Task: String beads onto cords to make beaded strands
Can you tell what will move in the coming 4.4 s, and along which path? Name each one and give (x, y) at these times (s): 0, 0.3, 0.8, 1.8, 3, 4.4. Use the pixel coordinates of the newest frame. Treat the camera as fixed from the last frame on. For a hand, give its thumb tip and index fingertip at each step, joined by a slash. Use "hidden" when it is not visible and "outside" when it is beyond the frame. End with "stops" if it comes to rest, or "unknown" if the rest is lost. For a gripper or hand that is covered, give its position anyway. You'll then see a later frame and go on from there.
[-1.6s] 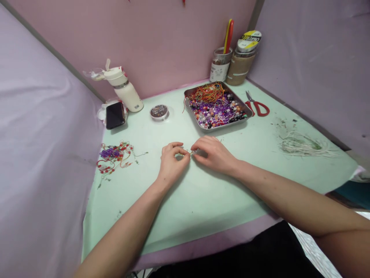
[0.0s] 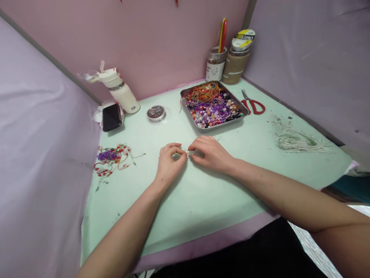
right hand: (192, 154)/(190, 152) (194, 154)/(192, 152) (191, 148)/(189, 149) (192, 146)/(193, 151) (192, 147)/(191, 150) (193, 153)/(190, 149)

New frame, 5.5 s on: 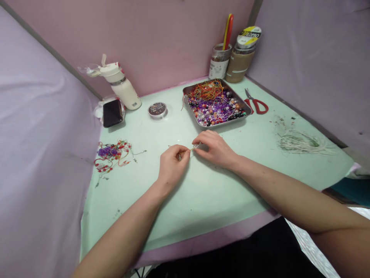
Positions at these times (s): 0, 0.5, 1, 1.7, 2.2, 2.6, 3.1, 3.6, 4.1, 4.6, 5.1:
thin tan cord: (189, 151) (189, 151) (189, 152) (188, 152) (188, 151) (187, 151) (188, 146) (191, 138) (193, 142) (199, 142) (200, 145)
silver bead: (195, 147) (195, 148) (194, 150) (193, 151) (192, 151) (192, 152) (186, 148) (180, 144) (180, 147) hidden hidden
left hand: (188, 151)/(189, 154) (187, 152)/(189, 155) (187, 153)/(189, 156) (188, 153)/(189, 156) (189, 152)/(191, 153) (192, 152)/(188, 150) (191, 150)/(187, 145) (181, 145)/(180, 138) (180, 149)/(182, 142) (196, 142)/(197, 134) (199, 144)/(201, 145)
right hand: (196, 148)/(193, 146) (195, 149)/(193, 147) (195, 149)/(192, 149) (193, 151)/(192, 150) (193, 151)/(191, 150) (193, 151)/(191, 150) (192, 152)/(190, 146) (209, 130)/(207, 135) (217, 132)/(217, 136) (210, 139)/(210, 143) (204, 143)/(205, 148)

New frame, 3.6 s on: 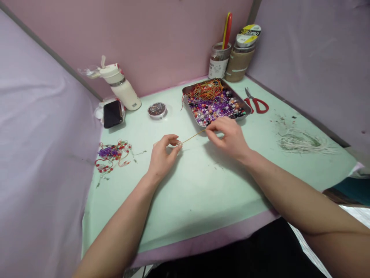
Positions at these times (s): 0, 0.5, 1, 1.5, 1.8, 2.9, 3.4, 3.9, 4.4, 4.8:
thin tan cord: (190, 138) (193, 143) (198, 143) (199, 146) (199, 146) (196, 143) (194, 142) (194, 142) (196, 145) (197, 145)
small red bead: hidden hidden hidden hidden hidden hidden (215, 102) (200, 141) stops
left hand: (180, 146)/(179, 139) (179, 150)/(181, 142) (195, 142)/(196, 135) (198, 144)/(201, 145) (198, 146)/(201, 149) (193, 143)/(196, 145) (192, 143)/(196, 145) (192, 143)/(195, 144) (194, 145)/(197, 147) (195, 145)/(198, 147)
right hand: (208, 130)/(206, 135) (216, 132)/(216, 136) (209, 139)/(209, 143) (204, 143)/(204, 148) (202, 144)/(204, 148) (212, 114)/(211, 119) (218, 103)/(216, 105) (201, 142)/(200, 141) (201, 141)/(201, 141) (202, 140)/(205, 139)

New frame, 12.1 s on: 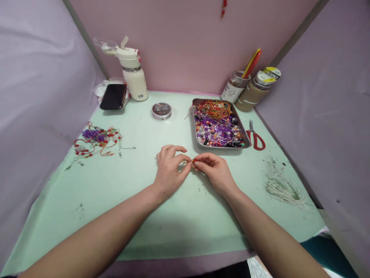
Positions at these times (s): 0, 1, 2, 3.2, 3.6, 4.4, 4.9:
thin tan cord: (190, 161) (190, 162) (190, 162) (190, 161) (190, 162) (193, 161) (200, 156)
right hand: (194, 162)/(195, 160) (194, 162)/(195, 160) (194, 163)/(194, 162) (195, 162)/(194, 161) (195, 163)/(193, 162) (198, 162)/(195, 164) (227, 150)/(225, 153)

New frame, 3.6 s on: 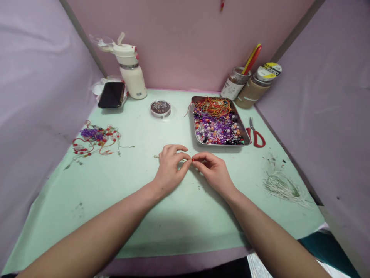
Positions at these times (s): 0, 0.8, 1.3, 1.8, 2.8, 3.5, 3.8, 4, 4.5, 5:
thin tan cord: (189, 160) (192, 159) (199, 154) (193, 161) (193, 159) (193, 161) (193, 163) (193, 163) (192, 162) (191, 158)
left hand: (189, 159)/(191, 162) (191, 159)/(192, 160) (184, 158)/(185, 160) (189, 167)/(189, 154) (191, 162)/(193, 156) (193, 162)/(194, 162) (191, 165)/(194, 164) (192, 166)/(194, 165) (191, 162)/(189, 165) (186, 162)/(187, 163)
right hand: (194, 161)/(193, 161) (197, 160)/(194, 162) (226, 148)/(224, 150) (204, 159)/(202, 157) (196, 161)/(196, 163) (197, 161)/(196, 165) (197, 161)/(196, 165) (197, 161)/(196, 165) (195, 163)/(194, 162) (197, 162)/(191, 163)

